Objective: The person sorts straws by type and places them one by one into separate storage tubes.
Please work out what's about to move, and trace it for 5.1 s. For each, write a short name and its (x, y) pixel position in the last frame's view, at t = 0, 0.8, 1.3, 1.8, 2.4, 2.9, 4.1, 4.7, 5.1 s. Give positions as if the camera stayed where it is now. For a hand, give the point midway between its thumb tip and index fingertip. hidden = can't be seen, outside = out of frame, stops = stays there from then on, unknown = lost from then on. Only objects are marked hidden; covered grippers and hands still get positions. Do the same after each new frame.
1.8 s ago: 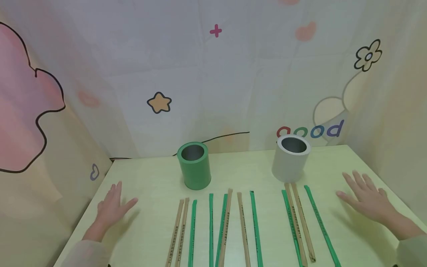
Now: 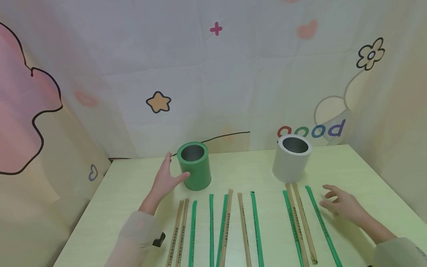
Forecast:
green wrapped straw: (323, 226) (323, 226) (323, 226) (324, 227) (326, 228) (328, 229) (318, 208) (299, 195) (285, 180)
right hand: (316, 190) (311, 195) (311, 197) (310, 199) (310, 200) (311, 199) (303, 180) (289, 173) (278, 163)

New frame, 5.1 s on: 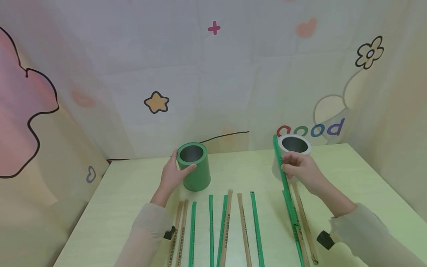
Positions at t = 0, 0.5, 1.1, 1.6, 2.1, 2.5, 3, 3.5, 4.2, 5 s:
green wrapped straw: (285, 180) (265, 165) (241, 147) (227, 132) (217, 123) (210, 133) (204, 142) stops
right hand: (278, 163) (262, 149) (246, 132) (235, 121) (224, 116) (218, 124) (210, 136) (208, 143) (214, 153) (234, 169)

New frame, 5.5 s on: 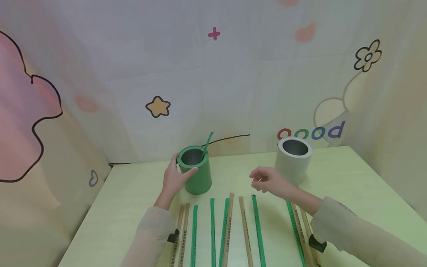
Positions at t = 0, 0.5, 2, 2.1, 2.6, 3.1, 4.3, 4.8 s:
green wrapped straw: (296, 232) (296, 232) (296, 232) (296, 235) (295, 236) (292, 234) (285, 222) (278, 205)
right hand: (251, 178) (268, 184) (283, 202) (282, 202) (281, 207) (278, 209) (273, 192) (270, 174)

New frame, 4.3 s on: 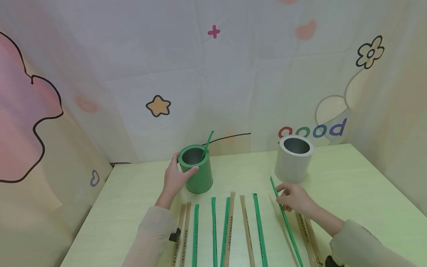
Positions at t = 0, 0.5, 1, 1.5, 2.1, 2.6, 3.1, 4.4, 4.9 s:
green wrapped straw: (286, 221) (280, 205) (264, 170) (243, 139) (224, 127) (211, 138) (209, 144) (207, 149) (207, 149)
right hand: (274, 191) (271, 173) (265, 146) (251, 122) (233, 118) (219, 129) (212, 139) (229, 161) (243, 177)

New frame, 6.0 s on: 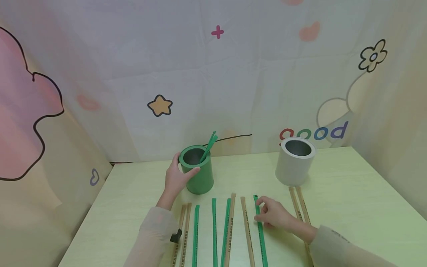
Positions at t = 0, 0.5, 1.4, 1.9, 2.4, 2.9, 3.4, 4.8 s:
green wrapped straw: (261, 234) (261, 234) (265, 233) (268, 233) (267, 223) (261, 207) (253, 188) (226, 132)
right hand: (254, 206) (256, 209) (256, 208) (258, 208) (257, 193) (255, 176) (250, 159) (237, 121)

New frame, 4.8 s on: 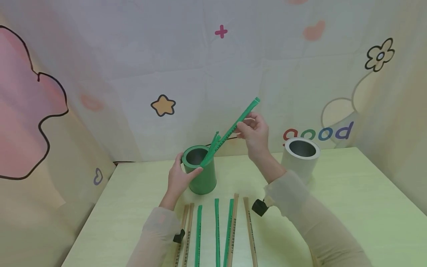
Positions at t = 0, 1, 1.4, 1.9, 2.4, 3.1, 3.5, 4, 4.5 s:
green wrapped straw: (230, 132) (215, 142) (213, 145) stops
right hand: (240, 121) (220, 136) (217, 143) (219, 149) (225, 156) (232, 180) (230, 193) (227, 209) (228, 217)

